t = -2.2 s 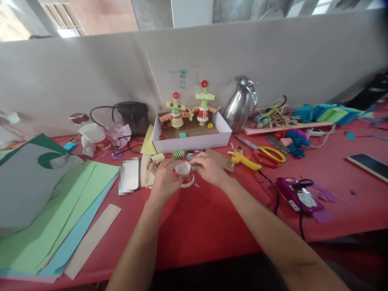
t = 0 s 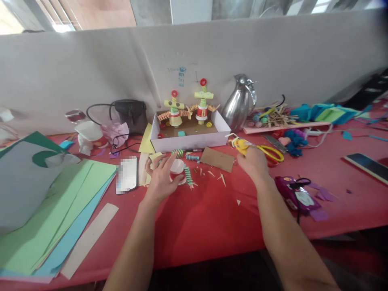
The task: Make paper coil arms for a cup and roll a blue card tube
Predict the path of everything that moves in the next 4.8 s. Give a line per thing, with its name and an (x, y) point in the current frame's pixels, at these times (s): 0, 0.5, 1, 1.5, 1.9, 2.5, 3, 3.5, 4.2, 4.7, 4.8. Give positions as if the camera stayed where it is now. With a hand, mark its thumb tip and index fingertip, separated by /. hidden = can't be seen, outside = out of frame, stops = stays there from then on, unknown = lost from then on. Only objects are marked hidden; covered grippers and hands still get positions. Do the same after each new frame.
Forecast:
yellow glue gun: (244, 146) (222, 155) (221, 156) (218, 157) (217, 157) (218, 156) (218, 155) (221, 154) (218, 156) (229, 155) (229, 158)
left hand: (181, 174)/(178, 154) (176, 174)/(175, 154) (178, 168)/(173, 170) stops
right hand: (239, 155)/(238, 152) (211, 159)/(213, 169) (206, 161)/(210, 169) (204, 164)/(209, 171) (201, 165)/(209, 170) (201, 164)/(210, 169) (201, 162)/(210, 167) (205, 161)/(214, 167) (203, 163)/(210, 169) (228, 159)/(228, 150) (211, 163)/(213, 156)

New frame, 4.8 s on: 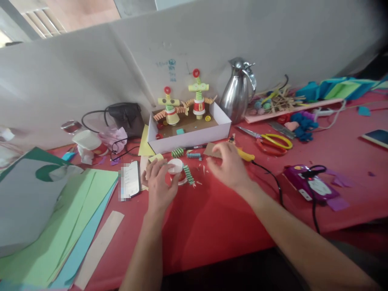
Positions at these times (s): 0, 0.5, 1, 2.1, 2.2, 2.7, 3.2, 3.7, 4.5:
green and blue paper coil: (189, 175) (192, 167) (189, 166) (192, 163) (193, 163) (191, 163) (194, 161) stops
left hand: (176, 173)/(175, 168) (175, 174)/(175, 168) (174, 174)/(175, 168) (176, 174)/(175, 169) (176, 174)/(175, 169) (175, 174)/(176, 168) (165, 171)/(160, 162) (119, 173)/(124, 171) (163, 175)/(165, 164)
right hand: (213, 159)/(213, 152) (191, 169)/(187, 164) (186, 168)/(181, 164) (186, 167)/(183, 161) (187, 167)/(184, 159) (185, 167)/(181, 165) (200, 155)/(199, 142) (227, 136)/(221, 139) (178, 176)/(177, 163)

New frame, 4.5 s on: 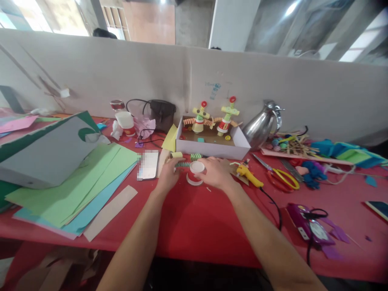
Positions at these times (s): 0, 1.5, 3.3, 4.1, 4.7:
beige paper strip: (111, 213) (111, 213) (111, 213) (133, 207) (141, 211)
left hand: (183, 169)/(187, 160) (186, 171)/(177, 153) (101, 216)/(96, 207) (130, 219)/(132, 212) (80, 212)/(82, 209)
right hand: (196, 174)/(197, 163) (197, 172)/(198, 157) (232, 229)/(227, 217) (233, 226)/(228, 221) (232, 232)/(228, 223)

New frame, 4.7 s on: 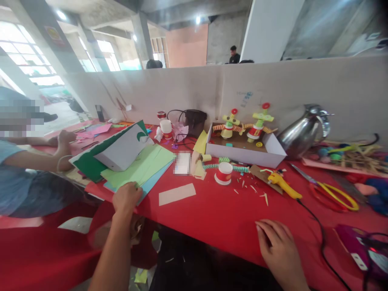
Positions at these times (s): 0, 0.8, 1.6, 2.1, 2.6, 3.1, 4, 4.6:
light blue card sheet: (152, 180) (152, 180) (152, 180) (152, 180) (152, 180) (152, 180) (146, 186) (141, 185)
light green paper sheets: (141, 167) (143, 165) hidden hidden (144, 166) (134, 173) stops
left hand: (138, 187)/(138, 186) (144, 181)/(146, 175) unknown
right hand: (259, 230)/(255, 223) (259, 230)/(256, 223) (265, 239)/(256, 236) (267, 240)/(256, 237) (261, 234)/(254, 228) (249, 225)/(245, 219) unknown

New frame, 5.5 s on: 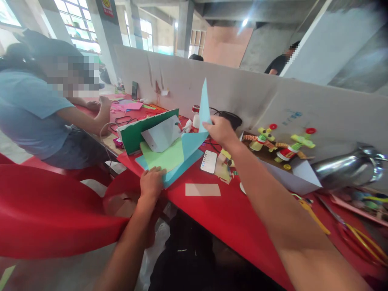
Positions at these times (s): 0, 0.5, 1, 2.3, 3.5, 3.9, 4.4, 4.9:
light blue card sheet: (197, 129) (257, 216) (313, 280) (331, 239) (333, 244) (314, 239) (307, 237) (315, 237)
right hand: (203, 123)/(205, 127) (267, 213)/(253, 203) (292, 274)/(280, 270) (301, 263)/(293, 247) (310, 274)/(297, 259) (303, 271)/(291, 242) (295, 268)/(287, 241) (300, 259)/(290, 247)

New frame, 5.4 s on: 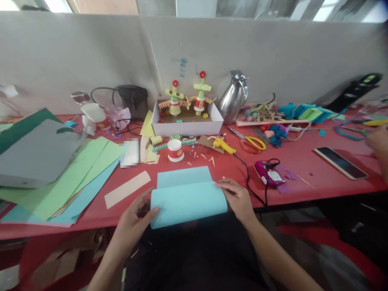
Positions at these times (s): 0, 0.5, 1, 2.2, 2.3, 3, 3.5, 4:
light blue card sheet: (188, 198) (185, 188) (166, 210) (176, 183) (177, 184) (178, 184) (176, 184) (180, 184)
left hand: (158, 204)/(153, 189) (159, 181)/(154, 169) (105, 210)/(109, 198) (142, 189)/(137, 179) (143, 189)/(143, 181) (160, 187)/(155, 179) (164, 194)/(152, 182) (165, 181)/(166, 172)
right hand: (221, 187)/(214, 185) (208, 171)/(206, 160) (204, 223)/(199, 194) (211, 175)/(212, 166) (211, 175)/(210, 168) (204, 184)/(195, 179) (199, 188)/(199, 174) (208, 184)/(214, 171)

